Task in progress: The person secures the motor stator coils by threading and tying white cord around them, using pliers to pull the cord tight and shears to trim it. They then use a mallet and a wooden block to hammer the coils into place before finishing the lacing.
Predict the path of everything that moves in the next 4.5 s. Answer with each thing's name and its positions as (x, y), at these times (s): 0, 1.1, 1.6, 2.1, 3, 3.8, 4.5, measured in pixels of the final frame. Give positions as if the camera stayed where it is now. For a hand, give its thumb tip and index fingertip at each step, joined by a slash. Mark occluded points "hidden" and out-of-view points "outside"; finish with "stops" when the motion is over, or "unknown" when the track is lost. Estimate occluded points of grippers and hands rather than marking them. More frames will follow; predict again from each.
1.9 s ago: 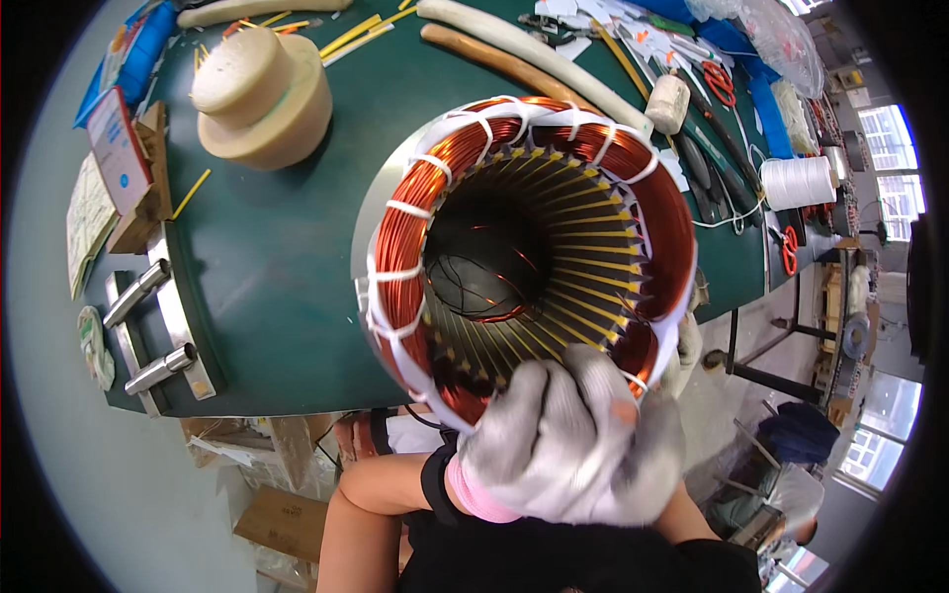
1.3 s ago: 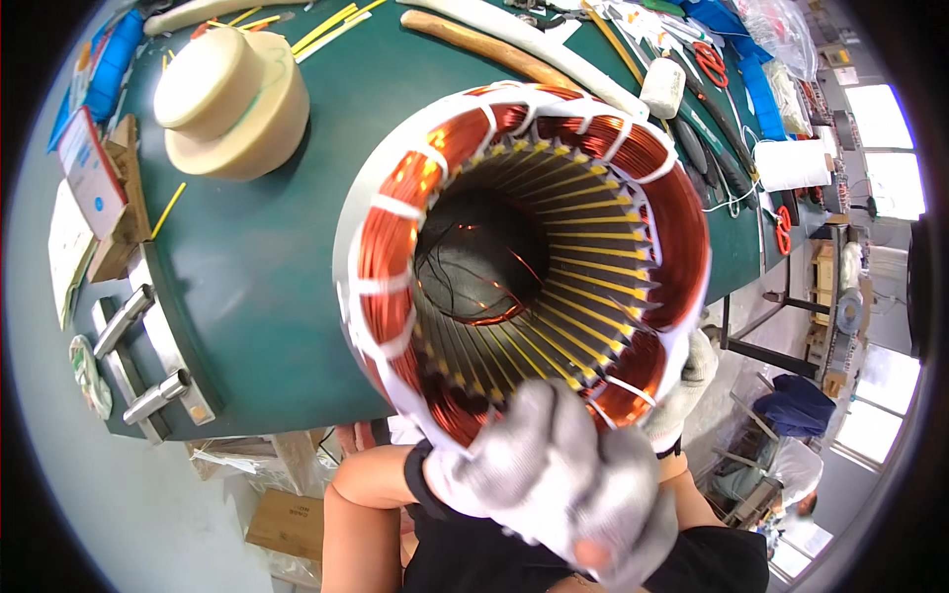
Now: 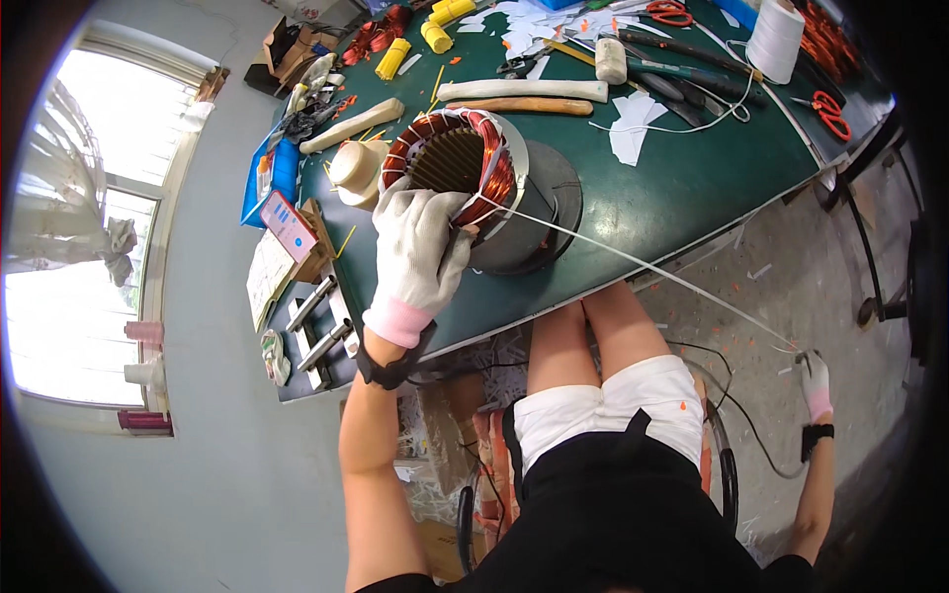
motor stator with copper coils: (472, 181) (463, 182) (458, 159) (470, 173) (464, 166) (470, 167) (461, 161)
white lacing cord: (645, 267) (501, 277) (537, 368) (579, 229) (544, 258) (596, 270) (562, 275)
left hand: (465, 233)/(464, 200) (467, 220)/(453, 185) (450, 224)/(440, 208) (464, 206)/(449, 196) (470, 209)/(378, 128) (478, 214)/(471, 189) (481, 212)/(486, 194)
right hand: (789, 355)/(787, 345) (509, 287)/(497, 291) (446, 195)/(451, 220) (594, 99)/(587, 91) (539, 276)/(508, 277) (733, 353)/(728, 337) (520, 220)/(527, 182)

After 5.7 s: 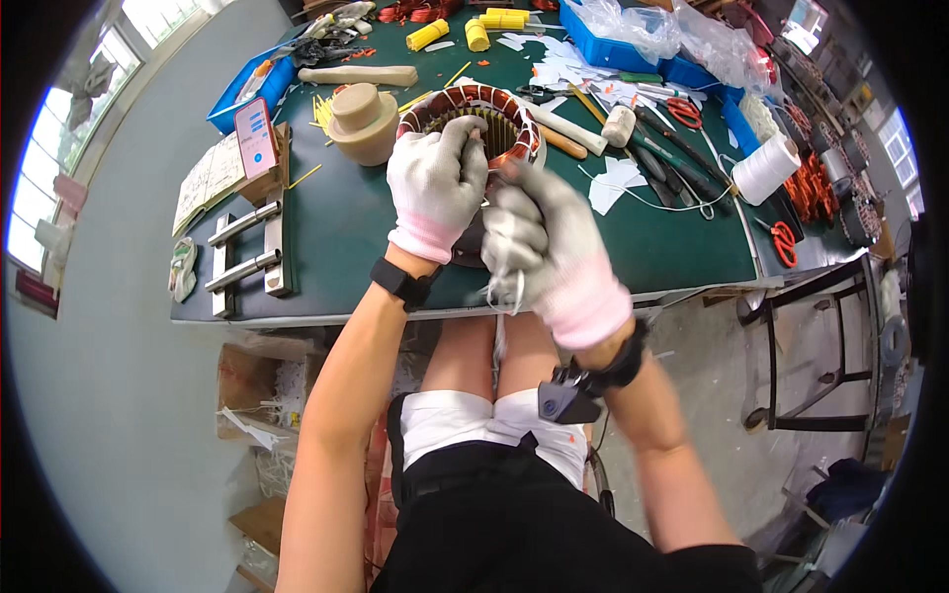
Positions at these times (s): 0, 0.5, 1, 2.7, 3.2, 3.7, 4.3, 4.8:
white lacing cord: (507, 296) (547, 245) (602, 279) (534, 192) (469, 272) (578, 214) (604, 260) (516, 131)
left hand: (469, 145)/(481, 134) (487, 177)/(477, 159) (488, 178)/(485, 152) (491, 193)/(497, 176) (485, 196)/(495, 182) (499, 177)/(487, 158) (481, 183)/(479, 155) (470, 172)/(458, 102)
right hand: (510, 169)/(514, 182) (570, 130)/(552, 135) (520, 198)/(514, 140) (526, 212)/(506, 199) (528, 202)/(521, 213) (643, 208)/(650, 184) (518, 201)/(520, 170) (487, 204)/(483, 165)

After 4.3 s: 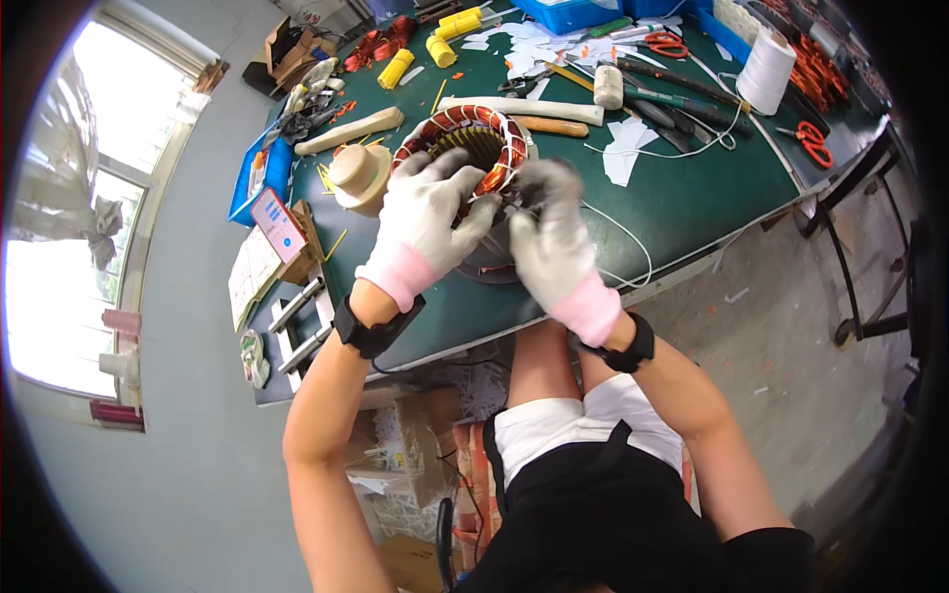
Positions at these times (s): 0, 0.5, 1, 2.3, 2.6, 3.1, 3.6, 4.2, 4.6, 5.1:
white lacing cord: (630, 245) (485, 150) (530, 232) (515, 281) (604, 215) (551, 269) (565, 271) (559, 290) (559, 281) (564, 306)
left hand: (487, 208)/(476, 180) (472, 202)/(426, 147) (476, 206)/(472, 184) (480, 207)/(474, 192) (482, 206)/(475, 193) (484, 208)/(476, 197) (488, 204)/(478, 194) (494, 194)/(485, 180) stops
right hand: (527, 214)/(516, 185) (497, 229)/(478, 194) (558, 261)/(569, 222) (535, 144)/(529, 167) (626, 179)/(610, 155) (556, 146)/(508, 121) (559, 151)/(551, 139) (535, 222)/(512, 215) (534, 214)/(512, 199) (538, 305)/(513, 304)

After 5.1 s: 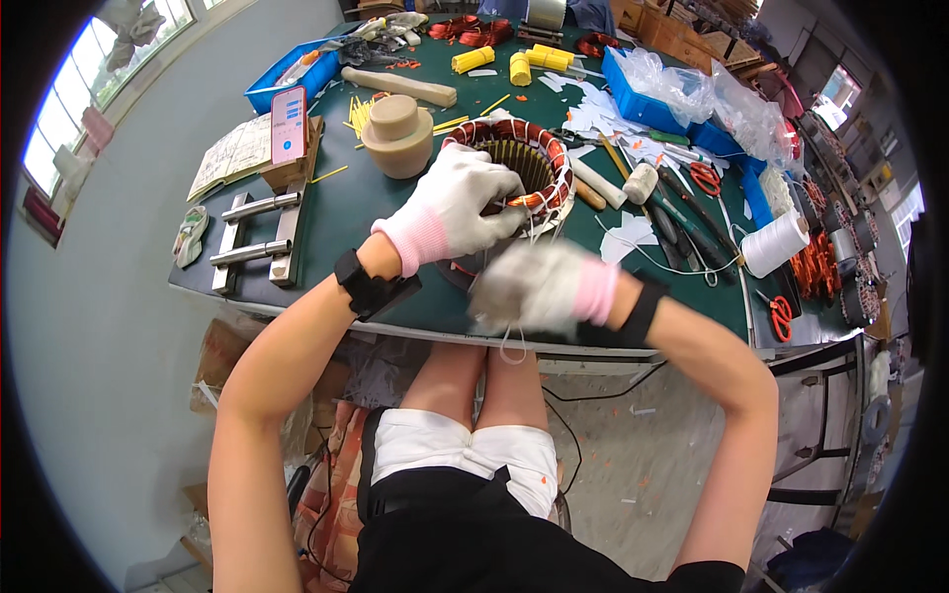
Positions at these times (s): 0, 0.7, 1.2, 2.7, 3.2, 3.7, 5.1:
motor stator with copper coils: (507, 178) (522, 184) (519, 193) (525, 192) (515, 187) stops
white lacing cord: (515, 338) (538, 292) (616, 362) (540, 282) stops
left hand: (511, 215)/(513, 199) (521, 212)/(515, 202) (511, 212)/(506, 203) (476, 311)/(508, 282) (496, 228)/(505, 205) (513, 259)/(535, 253) (523, 257)/(515, 243)
right hand: (499, 324)/(477, 312) (588, 232)/(585, 214) (691, 536)/(696, 523) (724, 352)/(738, 348) (726, 317)/(737, 307) (630, 179)/(622, 180) (692, 224)/(698, 220)

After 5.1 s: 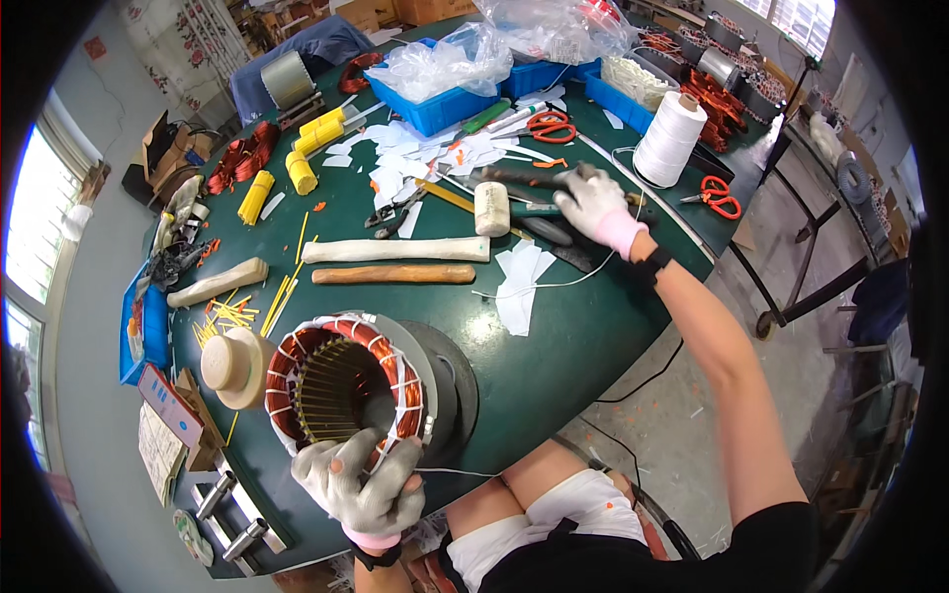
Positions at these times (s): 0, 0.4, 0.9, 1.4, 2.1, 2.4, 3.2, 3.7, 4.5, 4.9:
white lacing cord: (452, 471) (452, 471) (452, 471) (493, 487) (498, 483) (496, 481) (493, 473) (494, 474) (295, 542) hidden
small blue lighter: hidden hidden (567, 179) (437, 431) (439, 423) (434, 423) (433, 419) (430, 416) (413, 432) (431, 434)
left hand: (426, 468)/(409, 443) (416, 473)/(398, 448) (399, 451)/(424, 426) (459, 427)/(466, 399) (462, 421)/(475, 393) unknown
right hand: (564, 193)/(567, 179) (586, 210)/(578, 197) (576, 183)/(576, 167) (438, 432)/(424, 361) (442, 399)/(435, 363) (440, 407)/(424, 366) (432, 400)/(427, 374) (432, 401)/(422, 364) (424, 419)/(434, 397) (439, 400)/(438, 383)

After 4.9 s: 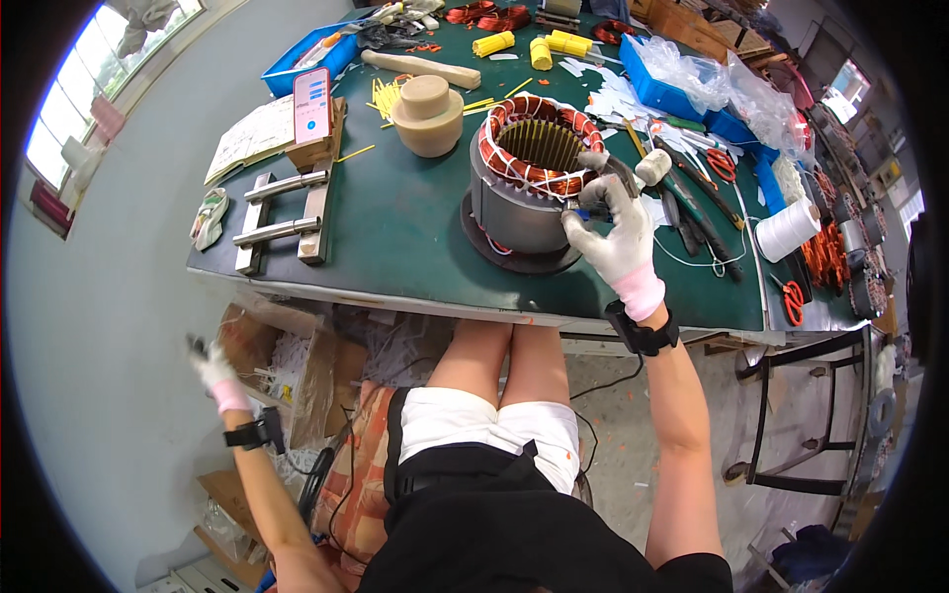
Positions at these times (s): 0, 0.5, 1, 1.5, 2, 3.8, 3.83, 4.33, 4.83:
long white wrapped stick: (609, 142) (609, 142) (609, 142) (559, 124) (603, 57) (553, 151) (539, 124) (625, 236) (594, 212)
small blue lighter: (578, 212) (617, 206) (652, 214) (534, 121) stops
left hand: (209, 342)/(190, 336) (436, 247)/(435, 233) (456, 242)/(437, 194) (505, 212)/(455, 155) (500, 211)/(458, 158) (422, 189)/(411, 190) (409, 195)/(404, 198) (403, 223)/(409, 220) (453, 200)/(442, 197)
right hand: (576, 217)/(590, 201) (583, 195)/(597, 180) (641, 240)/(647, 215) (615, 190)/(613, 166) (648, 153)/(650, 125) (656, 182)/(626, 154) (666, 178)/(633, 142) (663, 282)/(664, 256) (689, 264)/(692, 243)

